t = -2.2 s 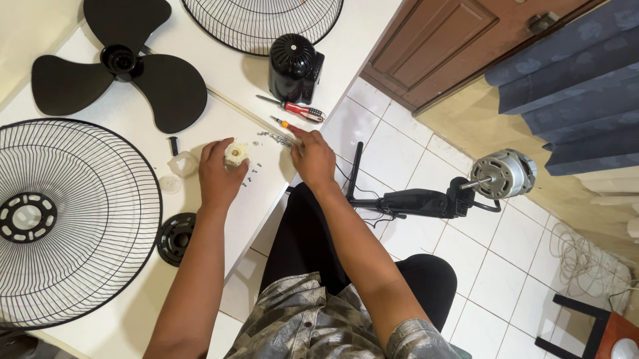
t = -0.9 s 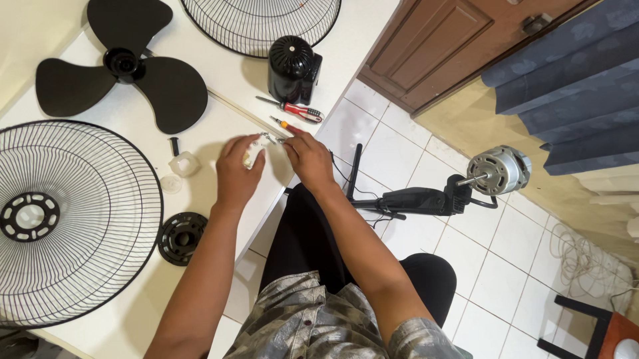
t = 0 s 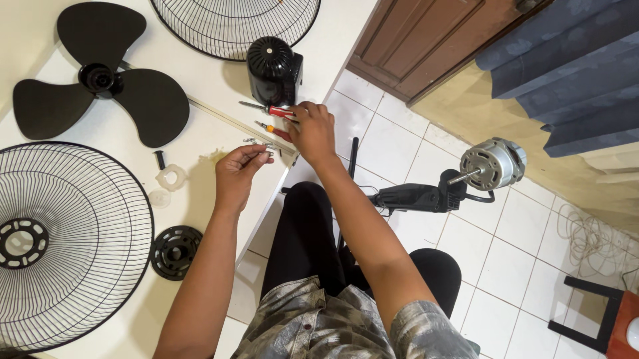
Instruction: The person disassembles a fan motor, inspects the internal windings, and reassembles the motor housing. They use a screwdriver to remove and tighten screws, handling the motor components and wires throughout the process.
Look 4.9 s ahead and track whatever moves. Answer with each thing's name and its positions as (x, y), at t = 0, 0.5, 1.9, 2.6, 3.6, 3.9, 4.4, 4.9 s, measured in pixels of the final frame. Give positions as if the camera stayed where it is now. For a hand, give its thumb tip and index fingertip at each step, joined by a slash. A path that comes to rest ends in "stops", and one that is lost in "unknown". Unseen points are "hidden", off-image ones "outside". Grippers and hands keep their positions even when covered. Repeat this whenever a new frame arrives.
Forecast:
large screwdriver with red and white handle: (278, 112) (281, 118) (448, 241) (511, 293) (522, 297) (516, 289) (508, 282) (483, 272)
small metal bolt: (268, 151) (265, 146) (423, 216) (478, 264) (494, 269) (484, 262) (475, 261) hidden
left hand: (266, 157)/(265, 148) (261, 151)/(261, 146) (416, 212)/(420, 206) (466, 260)/(472, 252) (485, 257)/(487, 256) (473, 253)/(479, 246) (465, 256)/(466, 234) (458, 267)/(473, 247)
right hand: (290, 127)/(291, 111) (296, 134)/(296, 118) (431, 231)/(429, 221) (487, 275)/(481, 270) (497, 278)/(502, 270) (488, 272)/(495, 265) (478, 272)/(485, 257) (459, 266)/(454, 261)

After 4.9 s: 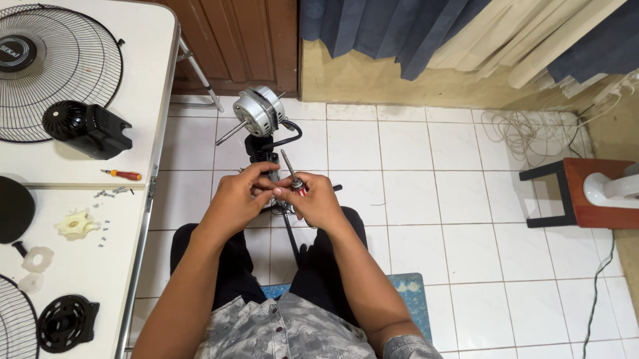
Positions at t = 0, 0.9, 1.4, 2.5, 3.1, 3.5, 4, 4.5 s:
large screwdriver with red and white handle: (298, 184) (323, 124) (299, 98) (296, 130) (283, 131) (283, 131) (282, 133) (282, 137)
left hand: (273, 192)/(275, 168) (247, 154)/(251, 146) (247, 156)/(246, 146) (245, 127)/(242, 122) (246, 124)/(244, 114) stops
right hand: (276, 191)/(279, 190) (303, 117)/(300, 122) (279, 92)/(280, 98) (274, 122)/(276, 129) (266, 124)/(271, 127) (266, 124)/(272, 125) (265, 123)/(270, 122) (265, 128)/(268, 121)

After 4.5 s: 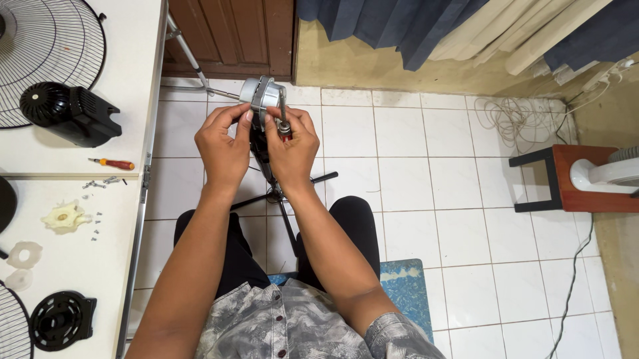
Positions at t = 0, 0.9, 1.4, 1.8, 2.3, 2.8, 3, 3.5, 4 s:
large screwdriver with red and white handle: (285, 126) (294, 119) (295, 118) (294, 121) (292, 121) stops

